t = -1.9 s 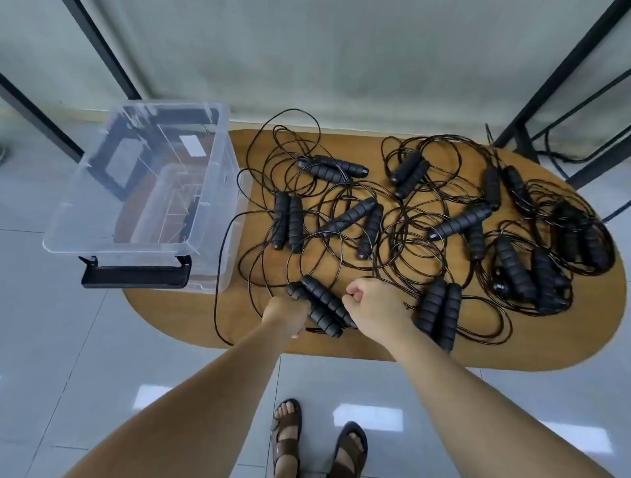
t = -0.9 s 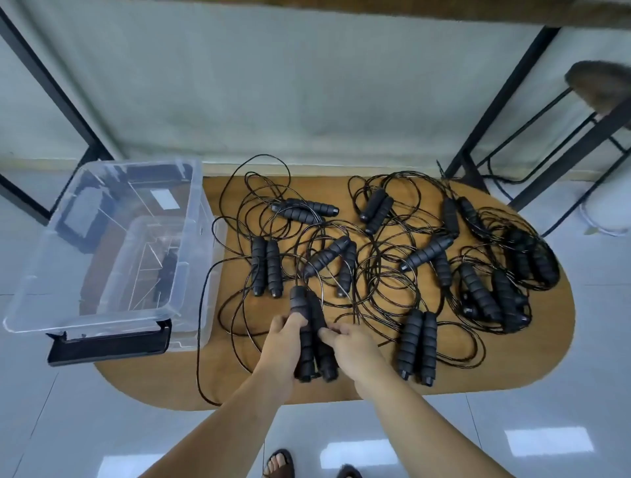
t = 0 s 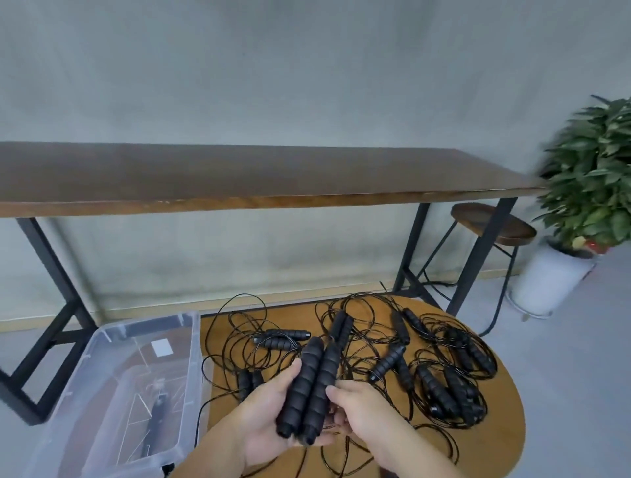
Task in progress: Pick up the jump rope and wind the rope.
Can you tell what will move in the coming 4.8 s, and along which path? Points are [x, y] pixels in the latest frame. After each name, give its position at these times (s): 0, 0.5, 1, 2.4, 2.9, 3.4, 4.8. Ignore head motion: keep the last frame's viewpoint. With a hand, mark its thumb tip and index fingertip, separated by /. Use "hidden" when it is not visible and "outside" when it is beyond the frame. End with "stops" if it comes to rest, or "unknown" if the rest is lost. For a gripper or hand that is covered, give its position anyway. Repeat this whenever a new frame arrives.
black jump rope with foam handles: [311, 389] [307, 358] [321, 288] [291, 266] [296, 274] [278, 224] [296, 260]
left hand: [301, 360]/[331, 380] [301, 324]/[331, 357] [319, 258]/[348, 280] [304, 279]/[303, 260] [298, 293]/[297, 271] [293, 242]/[277, 209] [295, 279]/[291, 262]
right hand: [329, 387]/[316, 400] [323, 355]/[326, 369] [351, 243]/[346, 260] [312, 283]/[324, 294] [287, 241]/[294, 238] [281, 237]/[279, 251] [279, 243]/[286, 239]

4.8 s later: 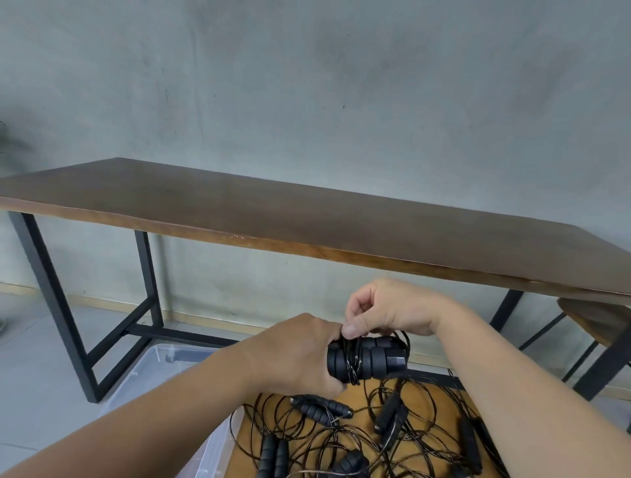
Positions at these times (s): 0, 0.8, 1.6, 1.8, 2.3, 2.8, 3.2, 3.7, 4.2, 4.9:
black jump rope with foam handles: [355, 360] [337, 311] [363, 352] [355, 329] [333, 310] [351, 363] [360, 365] [351, 322] [347, 330] [365, 375]
left hand: [349, 384]/[348, 359] [323, 314]/[320, 296] [354, 378]/[352, 353] [350, 359]/[350, 301] [311, 312]/[314, 287] [336, 356]/[345, 323] [369, 413]/[369, 286] [358, 350]/[355, 323] [333, 335]/[335, 302] [370, 404]/[363, 367]
right hand: [339, 336]/[348, 329] [321, 346]/[324, 375] [347, 321]/[354, 321] [349, 323]/[348, 327] [318, 350]/[326, 380] [328, 343]/[339, 335] [333, 331]/[338, 333] [349, 336]/[346, 353] [341, 361]/[347, 378] [358, 344]/[365, 340]

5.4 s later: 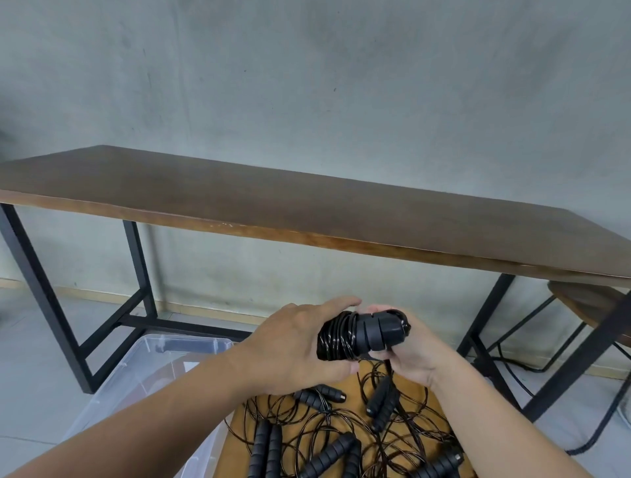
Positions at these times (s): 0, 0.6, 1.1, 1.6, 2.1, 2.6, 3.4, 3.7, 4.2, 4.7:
black jump rope with foam handles: [347, 335] [334, 331] [332, 371] [338, 362] [334, 339] [335, 339] [330, 371] [333, 372] [336, 374] [344, 378]
left hand: [361, 364]/[367, 295] [331, 342]/[323, 304] [325, 372]/[336, 340] [345, 387]/[355, 332] [349, 366]/[355, 316] [333, 350]/[337, 304] [354, 374]/[340, 343] [354, 377]/[344, 340] [359, 395]/[358, 328] [361, 389]/[358, 357]
right hand: [357, 318]/[353, 326] [330, 358]/[330, 382] [331, 360]/[339, 371] [346, 338]/[347, 336] [352, 332]/[335, 335] [331, 369]/[333, 393] [349, 368]/[342, 380] [344, 359]/[343, 357] [351, 347]/[343, 343] [382, 340]/[358, 328]

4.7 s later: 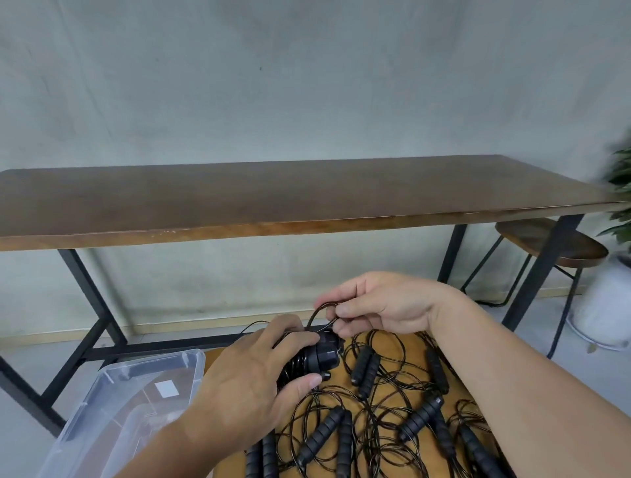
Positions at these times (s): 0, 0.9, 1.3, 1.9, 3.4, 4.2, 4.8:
black jump rope with foam handles: [305, 361] [297, 373] [303, 376] [312, 390] [304, 378] [295, 380] [291, 382]
left hand: [320, 368]/[316, 337] [317, 381]/[309, 352] [318, 387]/[315, 355] [320, 408]/[321, 373] [326, 397]/[324, 328] [315, 401]/[326, 349] [312, 399]/[317, 353]
right hand: [337, 315]/[313, 308] [333, 348]/[321, 333] [338, 343]/[335, 350] [341, 374]/[334, 372] [335, 352]/[328, 353] [335, 371]/[325, 363] [335, 358]/[331, 356]

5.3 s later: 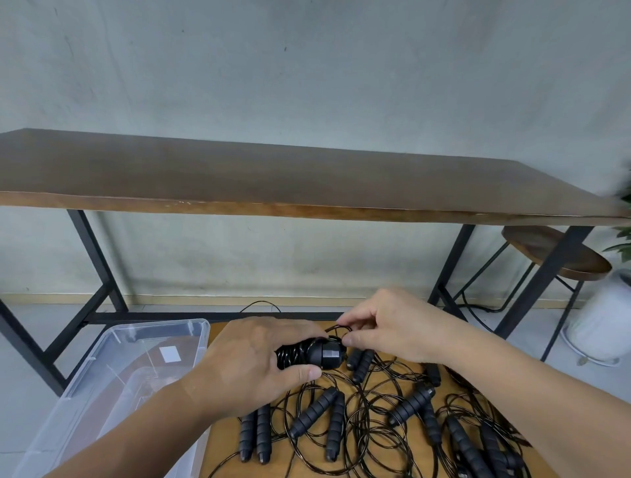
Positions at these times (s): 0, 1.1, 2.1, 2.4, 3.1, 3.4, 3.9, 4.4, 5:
black jump rope with foam handles: [301, 354] [315, 360] [317, 361] [318, 355] [320, 348] [333, 360] [326, 341] [314, 325] [333, 347]
left hand: [325, 366]/[330, 327] [338, 373]/[342, 333] [338, 377]/[341, 340] [335, 370]/[335, 333] [334, 359]/[330, 326] [346, 372]/[344, 339] [348, 356]/[338, 323] [329, 335]/[319, 306] [343, 360]/[338, 330]
right hand: [341, 335]/[329, 320] [346, 327]/[332, 318] [347, 327]/[347, 333] [344, 321]/[345, 323] [354, 340]/[341, 321] [371, 345]/[359, 339] [349, 306]/[346, 300] [345, 312]/[343, 301] [355, 332]/[356, 329]

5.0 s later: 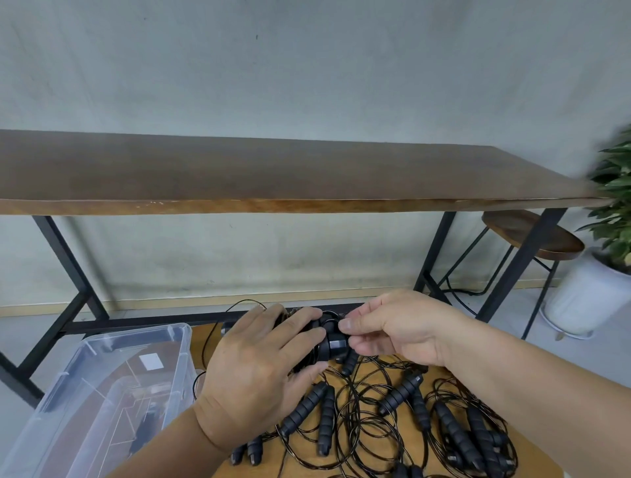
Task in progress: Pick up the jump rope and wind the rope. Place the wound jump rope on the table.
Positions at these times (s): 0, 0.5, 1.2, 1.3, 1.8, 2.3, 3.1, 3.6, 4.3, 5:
black jump rope with foam handles: [314, 347] [327, 353] [305, 335] [304, 333] [325, 351] [335, 340] [345, 388] [327, 451] outside outside
left hand: [325, 360]/[319, 329] [337, 372]/[333, 340] [333, 340]/[325, 310] [330, 334]/[323, 310] [321, 320]/[313, 303] [339, 320]/[330, 302] [330, 350]/[321, 339] [303, 417]/[298, 412] outside outside
right hand: [337, 330]/[338, 326] [340, 328]/[338, 317] [354, 311]/[346, 308] [351, 315]/[344, 310] [344, 329]/[339, 324] [353, 309]/[344, 309] [347, 332]/[334, 348] [317, 384]/[313, 401] outside outside

